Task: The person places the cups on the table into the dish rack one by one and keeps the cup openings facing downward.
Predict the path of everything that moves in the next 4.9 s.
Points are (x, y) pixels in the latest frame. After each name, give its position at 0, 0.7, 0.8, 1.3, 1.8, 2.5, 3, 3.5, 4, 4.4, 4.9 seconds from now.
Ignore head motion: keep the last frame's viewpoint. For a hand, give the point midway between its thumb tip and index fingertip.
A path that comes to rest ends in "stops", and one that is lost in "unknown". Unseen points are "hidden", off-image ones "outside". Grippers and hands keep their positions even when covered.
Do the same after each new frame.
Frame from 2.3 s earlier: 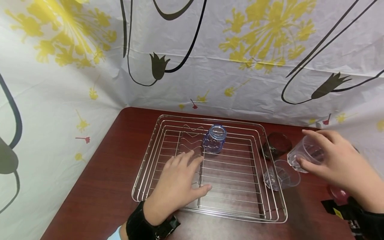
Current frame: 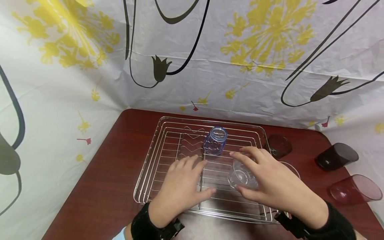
clear faceted cup: (243, 175) (229, 178) (226, 179) (221, 179) (220, 179) (221, 179) (222, 177) (221, 178) (223, 180) (223, 181) (223, 175)
left hand: (213, 177) (216, 180) (216, 180) (217, 182) (217, 181) (212, 179) (210, 177) (224, 180) (232, 181) (235, 182) (234, 176)
right hand: (236, 172) (223, 178) (221, 179) (217, 181) (217, 182) (222, 179) (226, 178) (227, 179) (229, 182) (228, 183) (235, 176)

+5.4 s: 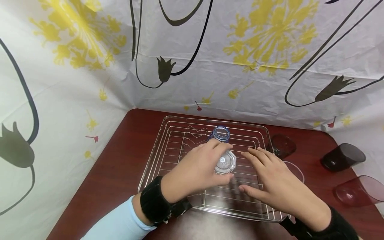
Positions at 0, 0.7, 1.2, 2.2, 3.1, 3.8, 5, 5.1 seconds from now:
clear faceted cup: (224, 163) (229, 157) (236, 156) (247, 152) (251, 146) stops
left hand: (235, 162) (237, 155) (243, 155) (253, 150) (257, 143) (260, 142) (259, 140) (258, 140)
right hand: (244, 170) (248, 173) (251, 176) (255, 180) (259, 184) (260, 185) stops

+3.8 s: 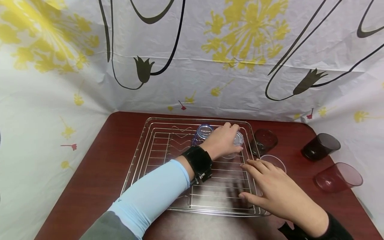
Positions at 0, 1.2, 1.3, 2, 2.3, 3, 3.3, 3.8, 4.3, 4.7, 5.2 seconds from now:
left hand: (243, 138) (242, 136) (241, 136) (244, 137) (243, 141) (226, 151) (216, 158) (205, 165) (196, 169) (193, 170) (194, 172)
right hand: (243, 181) (244, 181) (244, 182) (244, 181) (243, 178) (240, 175) (238, 174) (238, 175) (238, 175) (244, 173) (257, 170)

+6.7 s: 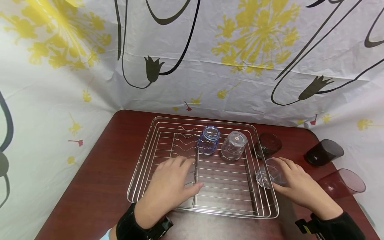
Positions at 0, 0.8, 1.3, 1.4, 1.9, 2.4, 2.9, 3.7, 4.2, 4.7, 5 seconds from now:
clear faceted cup: (271, 173) (270, 172) (269, 172) (269, 172) (278, 175) (288, 176) (288, 170) (280, 165) (264, 166) (249, 169) (241, 171)
left hand: (200, 174) (200, 174) (200, 173) (199, 173) (199, 173) (199, 171) (200, 171) (201, 171) (203, 174) (207, 174) (209, 175)
right hand: (274, 173) (268, 168) (267, 168) (267, 168) (277, 172) (286, 171) (284, 166) (276, 161) (260, 160) (248, 162) (239, 165)

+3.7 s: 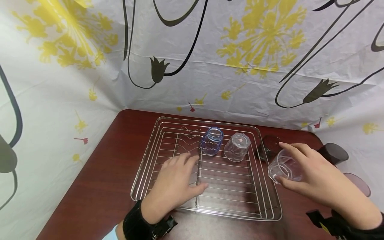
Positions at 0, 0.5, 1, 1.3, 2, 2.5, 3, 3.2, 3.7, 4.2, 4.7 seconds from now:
clear faceted cup: (285, 168) (269, 167) (256, 168) (248, 170) (238, 172) (233, 173) (227, 176) (226, 177) (226, 177) (227, 175) (227, 173)
left hand: (204, 172) (207, 175) (210, 175) (212, 175) (216, 176) (220, 178) (224, 181) (226, 180) (224, 179) (220, 177) (219, 174)
right hand: (280, 163) (264, 162) (252, 164) (243, 167) (232, 170) (227, 171) (223, 173) (223, 173) (223, 174) (229, 172) (231, 172)

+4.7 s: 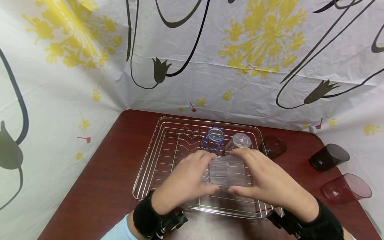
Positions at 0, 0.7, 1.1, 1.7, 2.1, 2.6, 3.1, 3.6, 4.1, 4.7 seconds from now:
clear faceted cup: (227, 172) (224, 172) (223, 172) (220, 172) (221, 166) (220, 163) (218, 163) (217, 163) stops
left hand: (220, 173) (225, 171) (230, 172) (232, 170) (233, 165) (232, 162) (229, 163) (228, 163) (226, 165) (230, 162)
right hand: (232, 171) (230, 172) (227, 174) (236, 169) (249, 160) (258, 156) (260, 156) stops

